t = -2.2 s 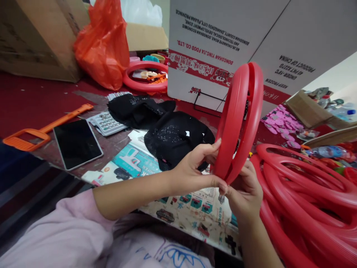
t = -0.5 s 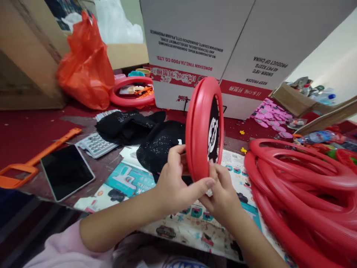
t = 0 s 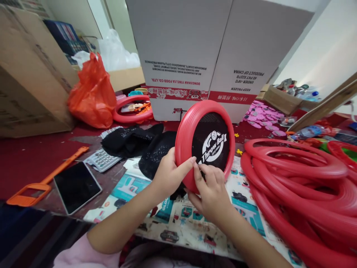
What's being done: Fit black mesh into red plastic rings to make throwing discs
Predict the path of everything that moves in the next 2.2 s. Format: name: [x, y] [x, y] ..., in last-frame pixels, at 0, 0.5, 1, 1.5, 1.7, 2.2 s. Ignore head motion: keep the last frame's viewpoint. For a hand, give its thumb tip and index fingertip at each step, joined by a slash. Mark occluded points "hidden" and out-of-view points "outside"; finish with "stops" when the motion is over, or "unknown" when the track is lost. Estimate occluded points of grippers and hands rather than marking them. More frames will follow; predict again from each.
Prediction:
red throwing disc with black mesh: [205, 147] [213, 200] outside outside outside outside
left hand: [194, 157]/[187, 156] [155, 216]/[168, 190] outside/[127, 266] outside outside outside
right hand: [190, 188]/[192, 163] [223, 200]/[232, 162] unknown

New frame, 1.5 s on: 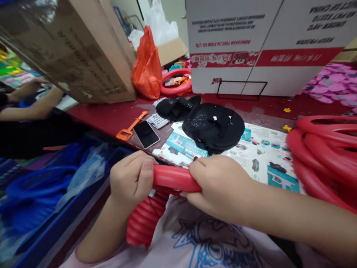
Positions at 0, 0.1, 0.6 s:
left hand: [149, 162]/[157, 168] [143, 164]/[151, 170] [120, 173]/[133, 178]
right hand: [188, 189]/[195, 183] [177, 189]/[187, 179] [191, 192]/[199, 180]

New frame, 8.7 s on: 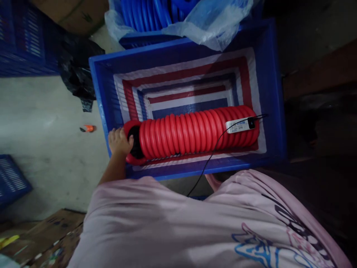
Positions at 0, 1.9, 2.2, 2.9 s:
red throwing disc with black mesh: [134, 143] [139, 135] [141, 137] [145, 134]
left hand: [136, 138]/[128, 130] [147, 141]/[139, 133] [152, 132]/[147, 126] [194, 130]/[187, 122]

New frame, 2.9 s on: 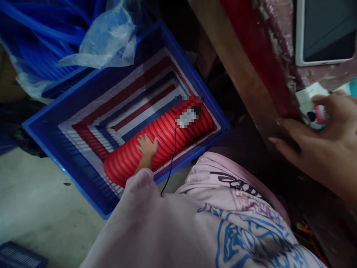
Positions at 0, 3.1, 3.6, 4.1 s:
right hand: [276, 142]/[283, 122] [295, 138]/[288, 124] [293, 138]/[287, 125] [292, 142]/[289, 127]

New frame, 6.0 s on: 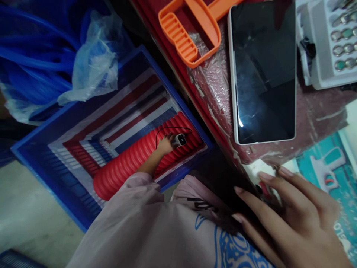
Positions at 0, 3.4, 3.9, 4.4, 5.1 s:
left hand: [177, 142]/[175, 135] outside unknown
right hand: [243, 214]/[241, 193] outside unknown

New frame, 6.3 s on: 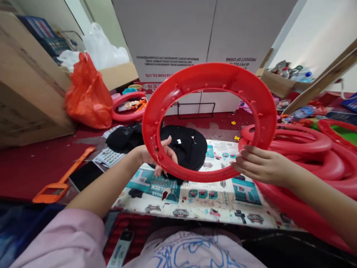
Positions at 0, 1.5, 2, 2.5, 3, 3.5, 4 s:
red plastic ring half: [209, 123] [154, 146] [155, 148] [158, 151] [163, 146] [163, 153] [165, 152]
left hand: [173, 136]/[176, 165] [207, 168]/[209, 167] [205, 174]/[206, 164] [203, 193]/[208, 164] [208, 184]/[208, 169] [204, 190]/[208, 170] [208, 190]/[210, 168]
right hand: [244, 165]/[234, 166] [199, 178]/[198, 179] [199, 180]/[201, 183] [204, 177]/[204, 179] [204, 175]/[206, 179] [209, 172]/[208, 175] [208, 172]/[212, 177]

